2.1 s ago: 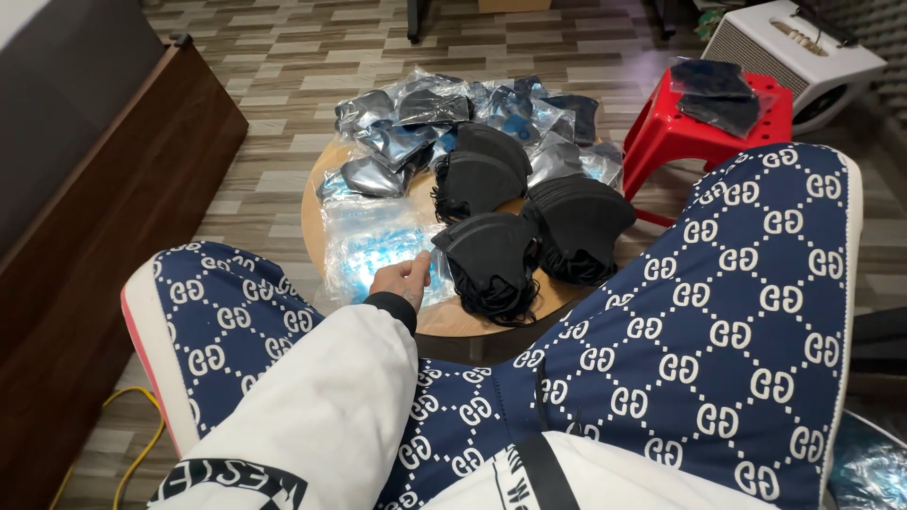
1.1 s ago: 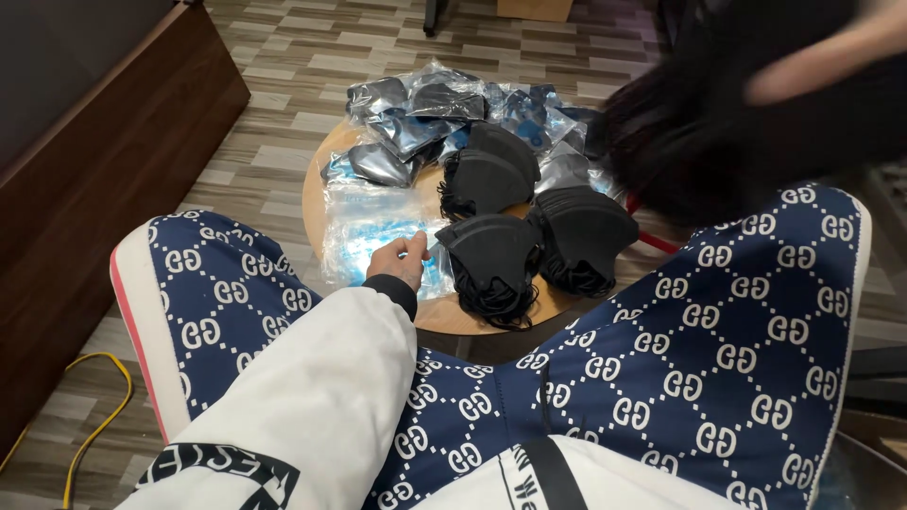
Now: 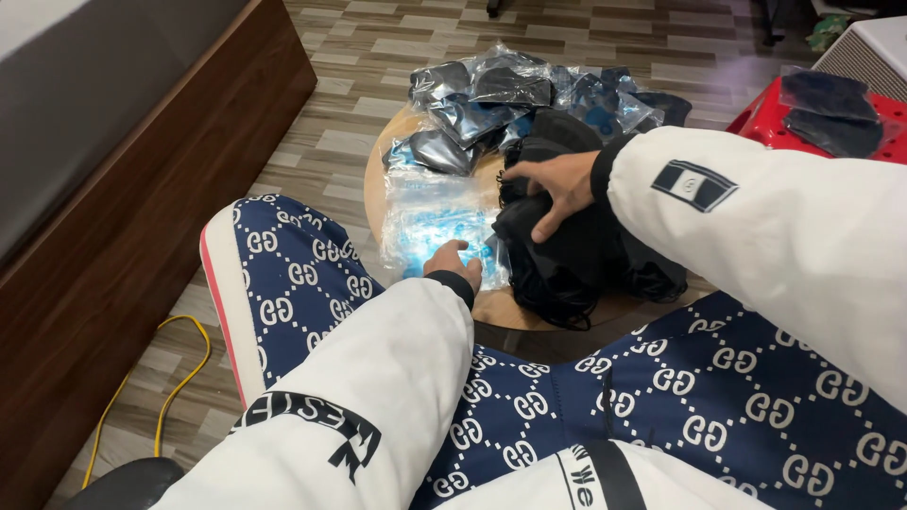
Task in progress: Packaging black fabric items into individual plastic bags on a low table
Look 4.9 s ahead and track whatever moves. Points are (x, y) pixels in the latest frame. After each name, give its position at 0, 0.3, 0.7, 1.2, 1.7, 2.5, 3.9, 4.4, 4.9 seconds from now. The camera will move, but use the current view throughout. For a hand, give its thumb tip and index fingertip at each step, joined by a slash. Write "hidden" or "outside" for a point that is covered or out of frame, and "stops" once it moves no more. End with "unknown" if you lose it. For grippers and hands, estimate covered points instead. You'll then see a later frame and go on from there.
stack of black fabric masks: (550, 248) (611, 266) stops
black fabric mask: hidden hidden hidden (588, 234) (529, 262) (501, 258) hidden hidden hidden
left hand: (473, 261)/(465, 248) (476, 253)/(467, 237) (481, 250)/(484, 242) (506, 238)/(501, 232) (543, 244)/(521, 242) (501, 245)/(484, 242) (510, 245)/(508, 241) (529, 217)/(505, 243) (490, 201)/(513, 190)
right hand: (538, 241)/(509, 178) (595, 194)/(600, 150) (591, 247)/(611, 200) (632, 204)/(640, 196) (581, 249)/(580, 238) (595, 235)/(614, 205) (579, 238)/(579, 231) (579, 243)/(584, 238) (580, 241)/(564, 245)

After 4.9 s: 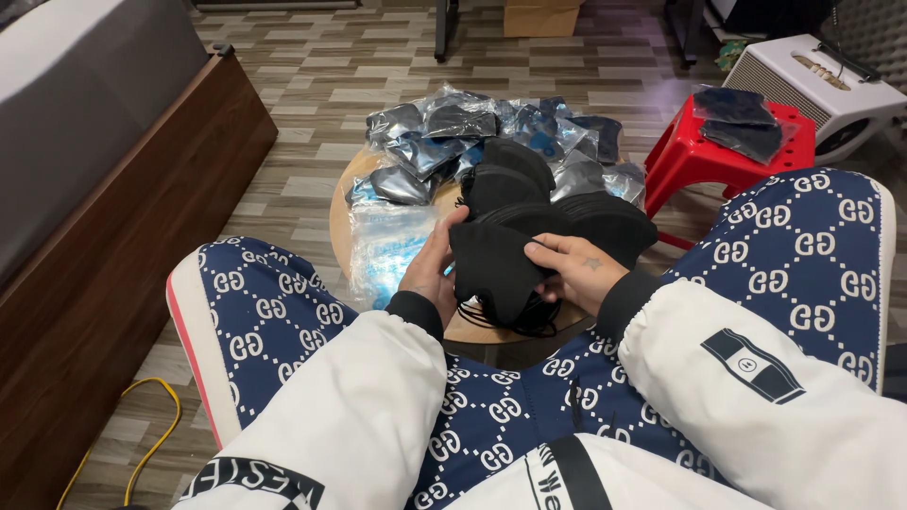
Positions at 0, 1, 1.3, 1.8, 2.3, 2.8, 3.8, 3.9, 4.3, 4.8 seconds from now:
black fabric mask: (495, 266) (470, 279) (476, 279) (477, 279) (455, 266) hidden hidden hidden hidden hidden
black fabric mask: hidden hidden hidden (533, 242) (533, 251) (484, 272) (492, 273) (491, 274) (484, 284) (476, 280)
left hand: (439, 219)/(461, 208) (451, 256)/(441, 269) (458, 255)/(445, 270) (463, 253)/(444, 269) (447, 247)/(438, 259) (484, 253)/(474, 256) (443, 223)/(465, 218) (445, 221)/(472, 218) (475, 261)/(464, 274) (463, 257)/(447, 270)
right hand: (528, 247)/(516, 253) (538, 247)/(542, 224) (542, 255)/(547, 212) (558, 226)/(562, 211) (559, 219)/(553, 213) (521, 253)/(529, 249) (518, 255)/(510, 263) (519, 253)/(510, 262) (525, 257)/(519, 253) (542, 241)/(551, 209)

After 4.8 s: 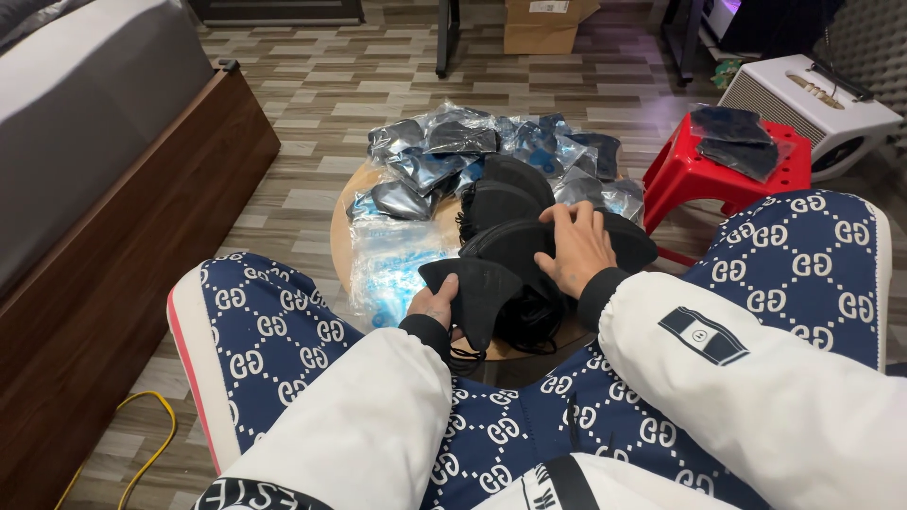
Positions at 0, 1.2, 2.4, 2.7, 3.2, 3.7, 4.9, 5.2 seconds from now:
black fabric mask: (475, 293) (442, 270) hidden hidden hidden hidden hidden hidden
black fabric mask: hidden (506, 277) (486, 285) (488, 287) (470, 290) (478, 294) (443, 271) hidden
left hand: (461, 270)/(446, 283) (459, 263)/(451, 273) (430, 236)/(459, 228) (438, 235)/(468, 233) (446, 271)/(440, 281) (458, 273)/(449, 285) (470, 269)/(465, 279) (480, 273)/(474, 278)
right hand: (540, 255)/(549, 223) (543, 249)/(535, 243) (517, 261)/(508, 269) (512, 261)/(503, 270) (523, 255)/(525, 243) (537, 262)/(546, 220) (532, 260)/(526, 252) (525, 272)/(532, 266)

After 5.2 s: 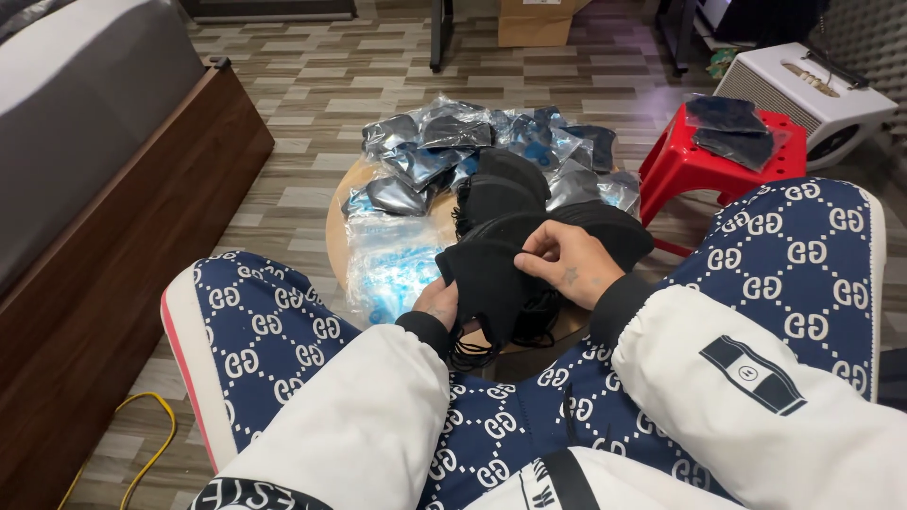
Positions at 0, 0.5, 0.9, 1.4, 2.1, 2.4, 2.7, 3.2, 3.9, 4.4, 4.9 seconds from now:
black fabric mask: (488, 283) (491, 286) (494, 281) (492, 285) (474, 286) (475, 288) (475, 288) (465, 283) hidden hidden hidden
black fabric mask: hidden hidden hidden hidden hidden hidden (531, 242) (541, 230) (483, 282) stops
left hand: (477, 266)/(472, 272) (489, 241)/(473, 271) (445, 231)/(465, 223) (475, 261)/(466, 270) (454, 266)/(441, 279) (455, 265)/(441, 278) (453, 266)/(441, 280) (444, 266)/(432, 280) (476, 260)/(472, 266) (476, 241)/(463, 265) (432, 234)/(459, 226)
right hand: (522, 265)/(529, 258) (521, 256)/(522, 253) (525, 254)/(517, 263) (516, 256)/(512, 264) (538, 256)/(545, 216) (544, 249)/(555, 208) (555, 223)/(558, 214) (573, 196)/(568, 186) (517, 268)/(524, 261) (510, 258)/(511, 257) (507, 256)/(496, 269)

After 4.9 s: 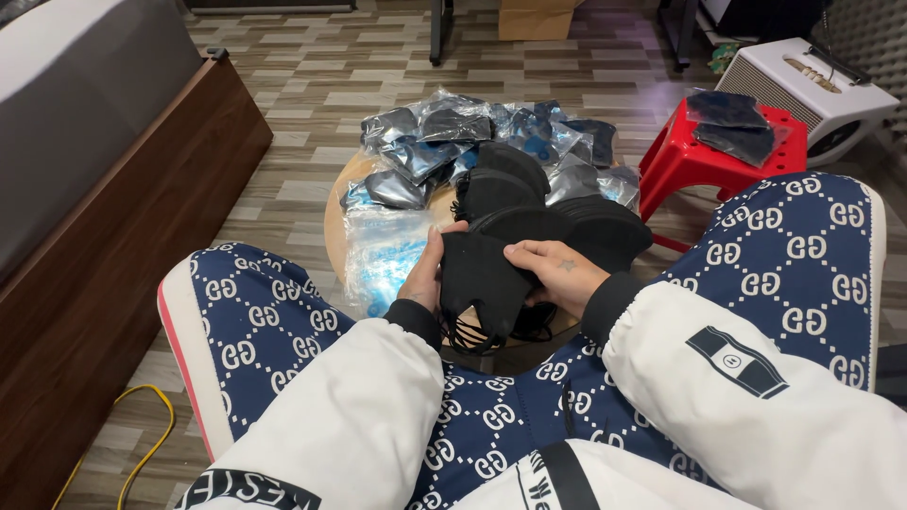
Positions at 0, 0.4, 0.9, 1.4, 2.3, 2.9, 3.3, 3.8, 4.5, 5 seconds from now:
black fabric mask: hidden hidden hidden (530, 241) (482, 276) (485, 276) (484, 273) (485, 274) (472, 276) (470, 275)
left hand: (433, 227)/(460, 220) (457, 236)/(458, 250) (454, 261)/(443, 269) (453, 260)/(444, 269) (463, 257)/(462, 260) (457, 246)/(455, 262) (429, 228)/(455, 220) (448, 237)/(471, 252) (449, 258)/(444, 268) (448, 258)/(442, 268)
right hand: (508, 250)/(497, 263) (510, 241)/(507, 248) (537, 250)/(545, 215) (549, 227)/(561, 210) (516, 254)/(518, 246) (510, 249)/(514, 244) (510, 247)/(502, 258) (508, 243)/(505, 253) (533, 245)/(541, 207) (543, 225)/(550, 206)

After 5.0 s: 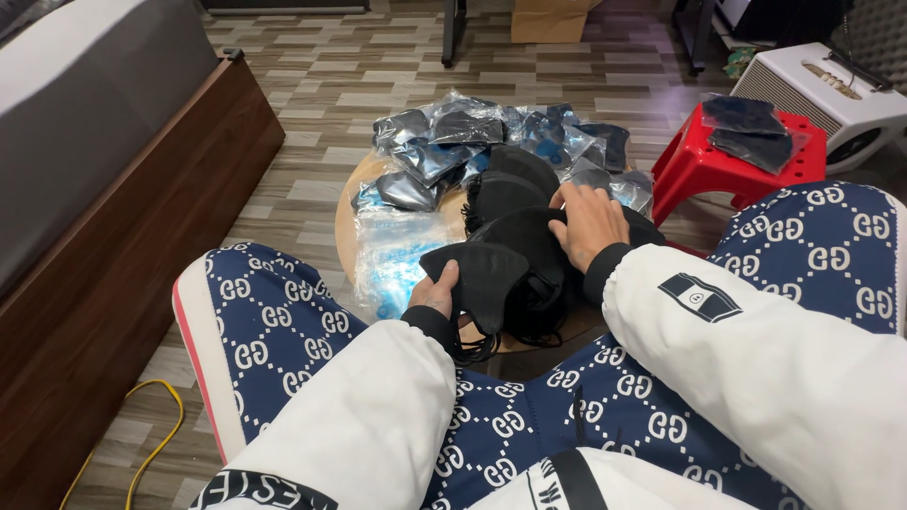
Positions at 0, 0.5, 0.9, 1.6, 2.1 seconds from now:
black fabric mask: (478, 276) (453, 267) hidden hidden hidden
black fabric mask: (539, 241) (546, 240) (486, 273) stops
left hand: (456, 259)/(450, 269) (431, 253)/(424, 265) (475, 259)/(466, 262) (484, 241)/(479, 260) (436, 228)/(469, 224)
right hand: (553, 227)/(560, 208) (583, 212)/(581, 208) (523, 255)/(525, 247) (518, 255)/(517, 251) (512, 251)/(504, 264)

